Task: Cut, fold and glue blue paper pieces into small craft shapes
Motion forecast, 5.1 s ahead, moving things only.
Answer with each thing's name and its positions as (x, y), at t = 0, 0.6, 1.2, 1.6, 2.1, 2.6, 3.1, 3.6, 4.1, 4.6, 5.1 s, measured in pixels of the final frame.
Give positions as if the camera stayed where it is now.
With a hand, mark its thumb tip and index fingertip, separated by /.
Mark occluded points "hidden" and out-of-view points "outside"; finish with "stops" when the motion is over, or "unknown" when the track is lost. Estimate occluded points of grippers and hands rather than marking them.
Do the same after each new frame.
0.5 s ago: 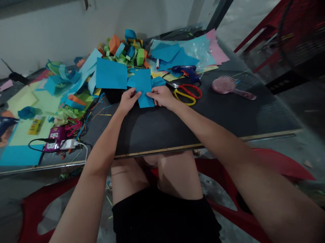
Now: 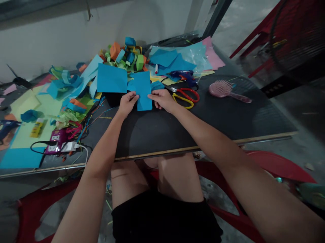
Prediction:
blue paper strip: (143, 91) (141, 90) (139, 90) (138, 87) (139, 88) (145, 82) (133, 101) (134, 99) (136, 97) (141, 94) (143, 96)
blue paper rectangle: hidden hidden hidden hidden (132, 92) (96, 92) (100, 96) stops
left hand: (140, 95)/(137, 98) (139, 94)/(137, 97) (136, 94)/(135, 98) (137, 94)/(135, 96) (137, 96)/(127, 101) (107, 85)/(92, 83) (138, 93)/(143, 95) (130, 91)/(133, 90) (138, 92)/(136, 87) (145, 100)/(135, 85) (134, 91)/(137, 103)
right hand: (145, 94)/(150, 99) (145, 97)/(149, 100) (142, 95)/(151, 101) (142, 95)/(146, 101) (142, 94)/(147, 97) (147, 89)/(151, 93) (137, 101)/(142, 107) (138, 101)/(138, 102) (140, 103)/(134, 94) (144, 101)/(136, 89) (136, 102)/(137, 103)

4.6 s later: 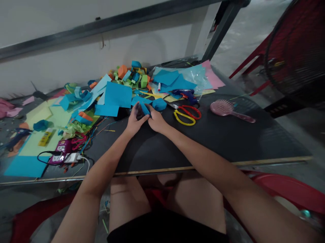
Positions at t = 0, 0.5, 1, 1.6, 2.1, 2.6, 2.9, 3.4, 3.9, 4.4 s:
blue paper strip: (145, 109) (147, 112) (147, 115) (138, 109) (139, 109) (139, 109) (140, 108) (145, 106) (150, 102) (152, 101)
left hand: (148, 116)/(140, 101) (138, 107)/(141, 118) (147, 113)/(153, 114) (138, 109)/(138, 109) (137, 108)/(135, 112) (135, 107)/(133, 114) (131, 104)/(127, 113) (136, 110)/(134, 116) (142, 111)/(142, 115) (143, 111)/(142, 115)
right hand: (147, 116)/(140, 105) (140, 118)/(141, 118) (139, 122)/(146, 125) (141, 114)/(141, 114) (144, 109)/(147, 114) (144, 109)/(147, 115) (146, 107)/(148, 113) (151, 102)/(154, 108) (145, 110)/(147, 113) (148, 104)/(151, 116)

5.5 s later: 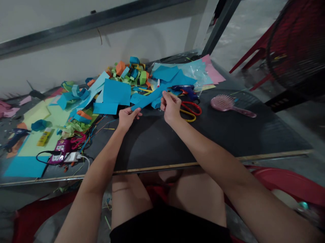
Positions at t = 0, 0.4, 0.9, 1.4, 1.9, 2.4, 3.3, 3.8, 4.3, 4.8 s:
blue paper strip: (150, 99) (149, 99) (143, 112) (145, 102) (144, 109) (142, 110) (144, 116) stops
left hand: (141, 108)/(140, 113) (139, 107)/(139, 113) (146, 111)/(148, 113) (149, 116)/(146, 111) (141, 117)/(139, 108) (141, 116)/(138, 109) (144, 122)/(141, 121) (142, 121)/(142, 120) (140, 118)/(140, 119) (139, 118)/(138, 118)
right hand: (163, 89)/(161, 101) (164, 89)/(162, 100) (146, 104)/(149, 111) (148, 100)/(149, 105) (149, 109)/(143, 105) (150, 109)/(144, 108) (149, 119)/(148, 120) (151, 121)/(149, 120) (151, 115)/(152, 116) (151, 115)/(154, 115)

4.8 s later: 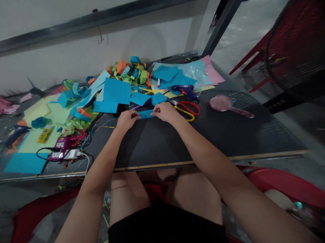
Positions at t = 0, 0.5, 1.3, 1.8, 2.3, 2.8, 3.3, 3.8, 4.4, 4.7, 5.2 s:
blue paper strip: (145, 115) (143, 115) (142, 115) (144, 114) (144, 114) (150, 128) (145, 127) (144, 122) (147, 118) (148, 116) (147, 114)
left hand: (139, 117)/(137, 117) (149, 124)/(140, 120) (146, 126)/(139, 120) unknown
right hand: (151, 114)/(154, 115) (151, 114)/(156, 113) (145, 122)/(135, 120) (148, 128)/(144, 122) unknown

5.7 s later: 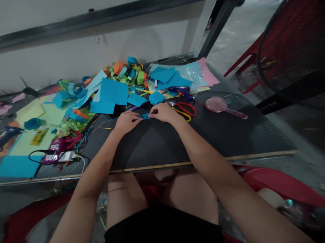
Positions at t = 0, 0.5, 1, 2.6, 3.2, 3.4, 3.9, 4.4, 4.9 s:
left hand: (141, 119)/(142, 121) (139, 118)/(136, 121) (137, 119)/(136, 118) (131, 119)/(135, 111) (139, 119)/(138, 117) (139, 117)/(138, 118) (136, 115)/(135, 115) (133, 115)/(135, 115) (133, 115)/(134, 115)
right hand: (149, 116)/(151, 117) (148, 114)/(151, 115) (149, 114)/(152, 114) (150, 127)/(144, 117) unknown

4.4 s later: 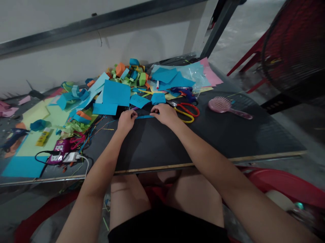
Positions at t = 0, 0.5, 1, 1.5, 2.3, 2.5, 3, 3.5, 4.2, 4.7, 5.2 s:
blue paper strip: (145, 117) (144, 117) (145, 118) (146, 115) (144, 116) (144, 116) (143, 117) (144, 116) (144, 114) (145, 112) (145, 109)
right hand: (151, 114)/(151, 113) (147, 117)/(148, 117) (149, 121)/(148, 116) (146, 118)/(144, 113) (145, 115)/(146, 116) (145, 114)/(146, 117) (146, 115)/(144, 117) (146, 116)/(145, 117) (150, 113)/(147, 113) (153, 111)/(149, 111) (156, 107)/(152, 107)

